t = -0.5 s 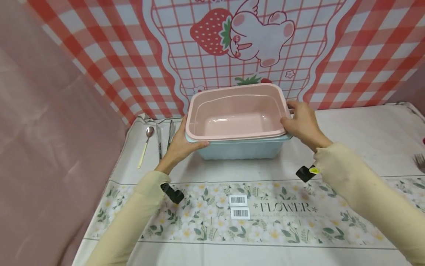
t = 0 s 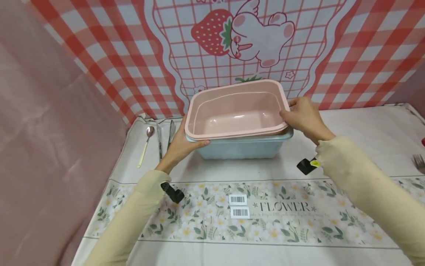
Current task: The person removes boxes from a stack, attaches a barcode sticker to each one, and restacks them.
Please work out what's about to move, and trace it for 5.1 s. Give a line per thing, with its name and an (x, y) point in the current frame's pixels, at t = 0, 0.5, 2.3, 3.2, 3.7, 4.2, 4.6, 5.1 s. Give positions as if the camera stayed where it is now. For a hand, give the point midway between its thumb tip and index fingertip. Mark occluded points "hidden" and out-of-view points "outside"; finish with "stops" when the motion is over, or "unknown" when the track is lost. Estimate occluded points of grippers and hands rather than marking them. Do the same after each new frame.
nested pink plastic boxes: (238, 112) (238, 111) hidden hidden hidden (353, 118) (352, 120) (351, 121)

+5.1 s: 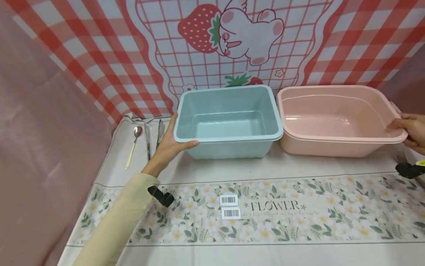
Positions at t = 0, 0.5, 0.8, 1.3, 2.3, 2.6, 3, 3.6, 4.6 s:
white barcode sticker: (228, 200) (228, 200) (228, 200) (228, 200) (228, 200) (228, 198) (228, 198) (229, 186) (233, 184)
left hand: (188, 126) (186, 129) (181, 140) (204, 181) (225, 197) (225, 197) (226, 198) (225, 187) (235, 186)
right hand: (389, 125) (391, 118) (394, 110) (322, 150) (231, 196) (232, 198) (233, 198) (233, 185) (236, 187)

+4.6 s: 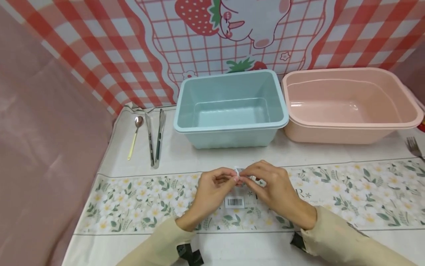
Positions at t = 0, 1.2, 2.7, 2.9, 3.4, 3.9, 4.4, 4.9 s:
white barcode sticker: (237, 175) (238, 180) (253, 171) (257, 168) (255, 170) (250, 169) (247, 167) (242, 162)
light blue sticker backing paper: hidden hidden (239, 177) (233, 178) (236, 185) stops
left hand: (239, 177) (238, 181) (232, 185) (229, 186) (231, 189) (238, 178) (246, 165) (237, 165)
right hand: (240, 178) (240, 182) (262, 164) (266, 162) (263, 165) (258, 165) (251, 168) (248, 167)

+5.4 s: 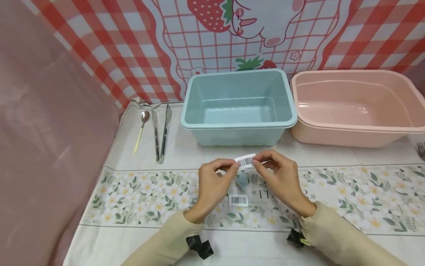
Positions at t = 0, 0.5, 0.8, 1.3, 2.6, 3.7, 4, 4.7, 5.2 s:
white barcode sticker: (245, 161) (237, 148) (235, 140) (234, 138) stops
left hand: (239, 163) (229, 147) (227, 140) (226, 136) (234, 141) (234, 161) (235, 192) (236, 202) (238, 202)
right hand: (254, 160) (245, 148) (242, 141) (241, 139) (236, 143) (243, 161) (245, 194) (242, 200) (240, 202)

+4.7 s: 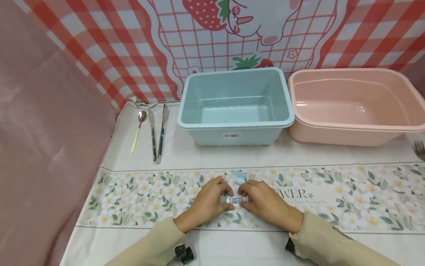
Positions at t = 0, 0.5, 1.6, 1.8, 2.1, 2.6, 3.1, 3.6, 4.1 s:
white barcode sticker: (236, 200) (236, 202) (243, 197) (246, 199) (247, 190) (247, 182) (246, 183) (246, 190) (247, 187)
left hand: (233, 202) (235, 202) (243, 193) (242, 191) (241, 185) (242, 185) (245, 185) (246, 188) (246, 190)
right hand: (239, 200) (238, 202) (244, 187) (245, 186) (247, 185) (247, 186) (246, 187) (247, 187) (251, 185)

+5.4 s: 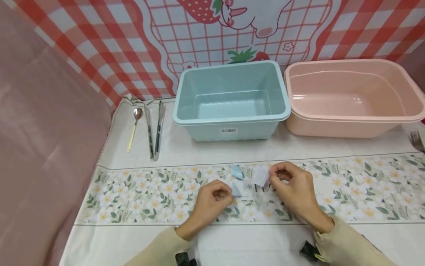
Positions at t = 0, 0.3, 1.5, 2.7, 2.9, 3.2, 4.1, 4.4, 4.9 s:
white barcode sticker: (261, 175) (261, 175) (257, 182) (288, 161) (306, 153) (330, 145) (342, 128) (339, 127) (337, 126)
light blue sticker backing paper: (235, 190) (238, 182) stops
left hand: (232, 196) (226, 188) (255, 177) (278, 162) (296, 154) (318, 144) (330, 129) (328, 127) (327, 126)
right hand: (271, 172) (272, 173) (259, 180) (297, 166) (316, 159) (340, 150) (350, 128) (347, 127) (346, 127)

